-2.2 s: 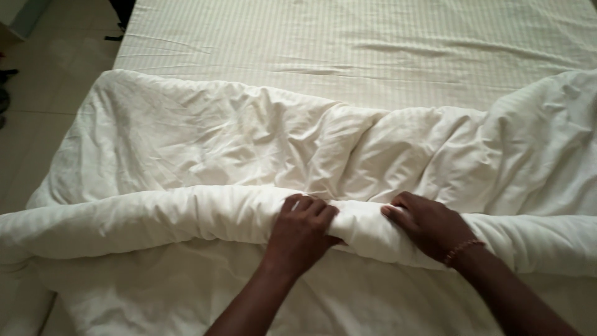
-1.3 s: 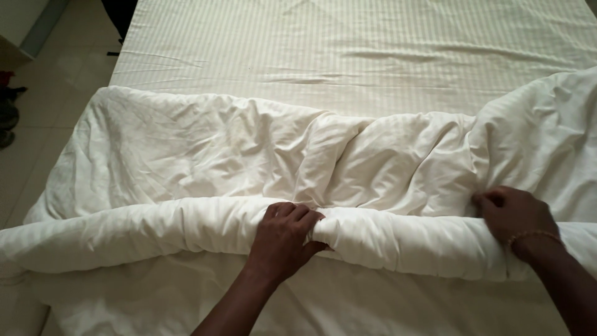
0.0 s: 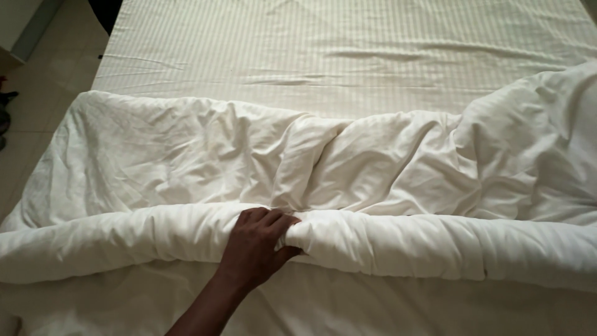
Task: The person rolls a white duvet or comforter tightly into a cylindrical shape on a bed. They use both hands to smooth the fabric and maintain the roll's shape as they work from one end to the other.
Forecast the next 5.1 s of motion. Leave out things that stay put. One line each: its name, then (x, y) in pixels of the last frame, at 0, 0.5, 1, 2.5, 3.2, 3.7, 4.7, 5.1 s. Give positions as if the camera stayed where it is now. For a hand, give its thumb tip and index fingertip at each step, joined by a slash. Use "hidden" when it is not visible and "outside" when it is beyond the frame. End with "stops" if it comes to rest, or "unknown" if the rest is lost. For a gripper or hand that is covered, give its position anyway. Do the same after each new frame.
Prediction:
white duvet: (303, 215) (304, 216) (307, 221) (315, 219) (316, 211) (317, 208) (318, 207) (311, 199)
left hand: (300, 251)/(296, 222) (302, 255)/(296, 222) (287, 259)/(276, 217) (235, 249)/(218, 212) (150, 255)/(126, 232) (114, 249)/(60, 241) (145, 229)/(125, 200) (254, 242)/(253, 212)
right hand: (539, 266)/(560, 247) (376, 298)/(392, 256) (355, 260)/(363, 213) (272, 291)/(287, 236) (261, 278)/(268, 220) (264, 275)/(272, 217) (265, 276)/(270, 217) (270, 269)/(272, 211)

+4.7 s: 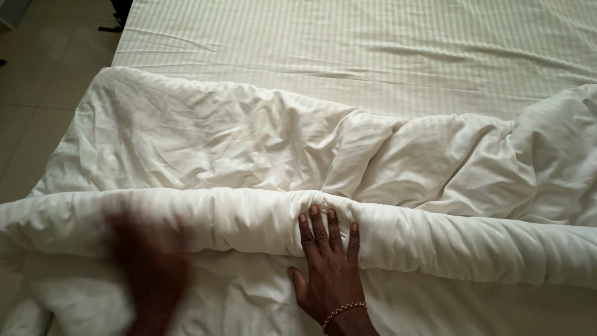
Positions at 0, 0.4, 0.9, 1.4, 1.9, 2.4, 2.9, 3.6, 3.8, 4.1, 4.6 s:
white duvet: (354, 203) (345, 195) (334, 202) (332, 204) (333, 205) (324, 201) (332, 204) (324, 201) (324, 203) (318, 201) (319, 206)
left hand: (172, 215)/(149, 182) (284, 235)/(284, 204) (299, 247)/(304, 213) (343, 265)/(349, 226) (340, 259)/(345, 225) (384, 278)/(391, 238) (386, 278)/(388, 228) (414, 267)/(420, 220) (412, 268)/(416, 221) (434, 278)/(429, 214) (437, 253)/(447, 223)
right hand: (291, 271)/(302, 210) (297, 264)/(305, 205) (343, 270)/(364, 220) (346, 274)/(357, 217) (379, 314)/(404, 258) (374, 269)/(388, 228) (432, 275)/(463, 229) (432, 276)/(438, 217) (453, 281)/(474, 220) (456, 269)/(455, 219) (467, 286)/(497, 223)

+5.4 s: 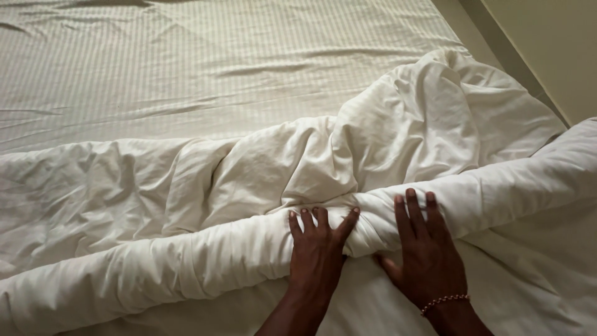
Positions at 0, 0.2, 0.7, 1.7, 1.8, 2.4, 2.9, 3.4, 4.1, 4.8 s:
left hand: (340, 244)/(353, 202) (336, 235)/(354, 199) (345, 250)/(354, 203) (346, 239)/(342, 222) (349, 241)/(343, 225) (363, 259)/(338, 236) (363, 256)/(342, 234) (359, 258)/(340, 233) (362, 257)/(347, 209) (296, 242)/(265, 236)
right hand: (378, 256)/(401, 194) (387, 248)/(397, 188) (435, 222)/(430, 193) (435, 236)/(425, 180) (440, 230)/(422, 179) (443, 239)/(435, 199) (498, 212)/(479, 189) (498, 238)/(477, 191) (386, 235)/(371, 205) (385, 222)/(377, 197)

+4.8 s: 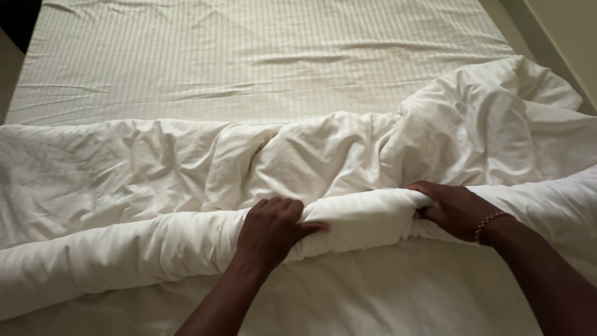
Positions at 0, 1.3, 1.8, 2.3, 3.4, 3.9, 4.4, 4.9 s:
white duvet: (244, 213) (255, 207) (254, 207) (256, 202) (265, 203) stops
left hand: (325, 227)/(294, 220) (302, 210)/(278, 197) (281, 212)/(251, 225) (270, 196)/(249, 206) (267, 214)/(237, 218) (272, 213)/(244, 216) (229, 232)/(204, 205) (215, 222)/(197, 224)
right hand: (413, 216)/(405, 190) (343, 230)/(340, 197) (347, 224)/(341, 195) (346, 223)/(345, 196) (353, 231)/(354, 198) (296, 245)/(283, 192) (298, 231)/(297, 206) (299, 225)/(299, 209)

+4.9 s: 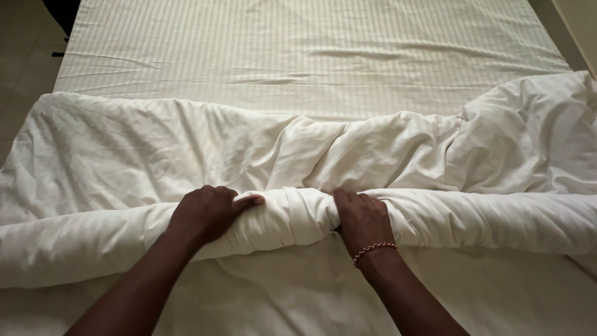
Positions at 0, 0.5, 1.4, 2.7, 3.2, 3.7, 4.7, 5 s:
left hand: (255, 206)/(236, 206) (227, 221)/(204, 203) (166, 231)/(154, 205) (88, 240)/(112, 212) (117, 210)/(93, 205) (172, 231)/(146, 211) (176, 208)/(170, 209) (180, 203)/(162, 218)
right hand: (338, 217)/(340, 201) (346, 210)/(345, 197) (339, 215)/(345, 195) (347, 209)/(349, 191) (347, 210)/(351, 190) (346, 214)/(347, 187) (249, 248)/(245, 190) (255, 230)/(251, 201)

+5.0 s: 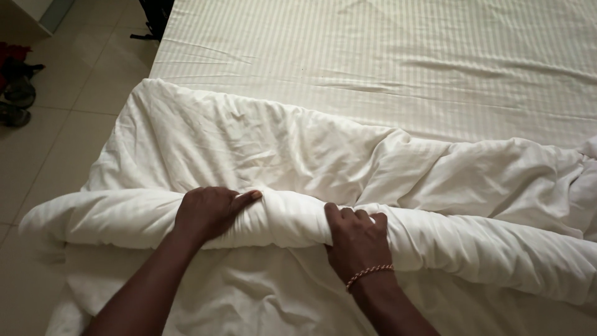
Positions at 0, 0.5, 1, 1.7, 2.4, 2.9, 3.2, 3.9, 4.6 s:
white duvet: (394, 211) (391, 218) (393, 214) (394, 213) (398, 218) (399, 217) (398, 229) (396, 223) (385, 217)
left hand: (252, 199)/(230, 210) (247, 197)/(234, 198) (166, 200)/(151, 198) (169, 192)/(156, 189) (294, 207)/(275, 213) (290, 200)/(270, 216) (276, 217)/(276, 203) (370, 244)/(358, 217) (364, 212)/(351, 213)
right hand: (331, 238)/(330, 208) (317, 244)/(330, 220) (319, 239)/(329, 215) (317, 241)/(329, 215) (325, 261)/(336, 211) (414, 277)/(423, 215) (417, 279)/(421, 242) (406, 258)/(412, 230) (426, 271)/(445, 232)

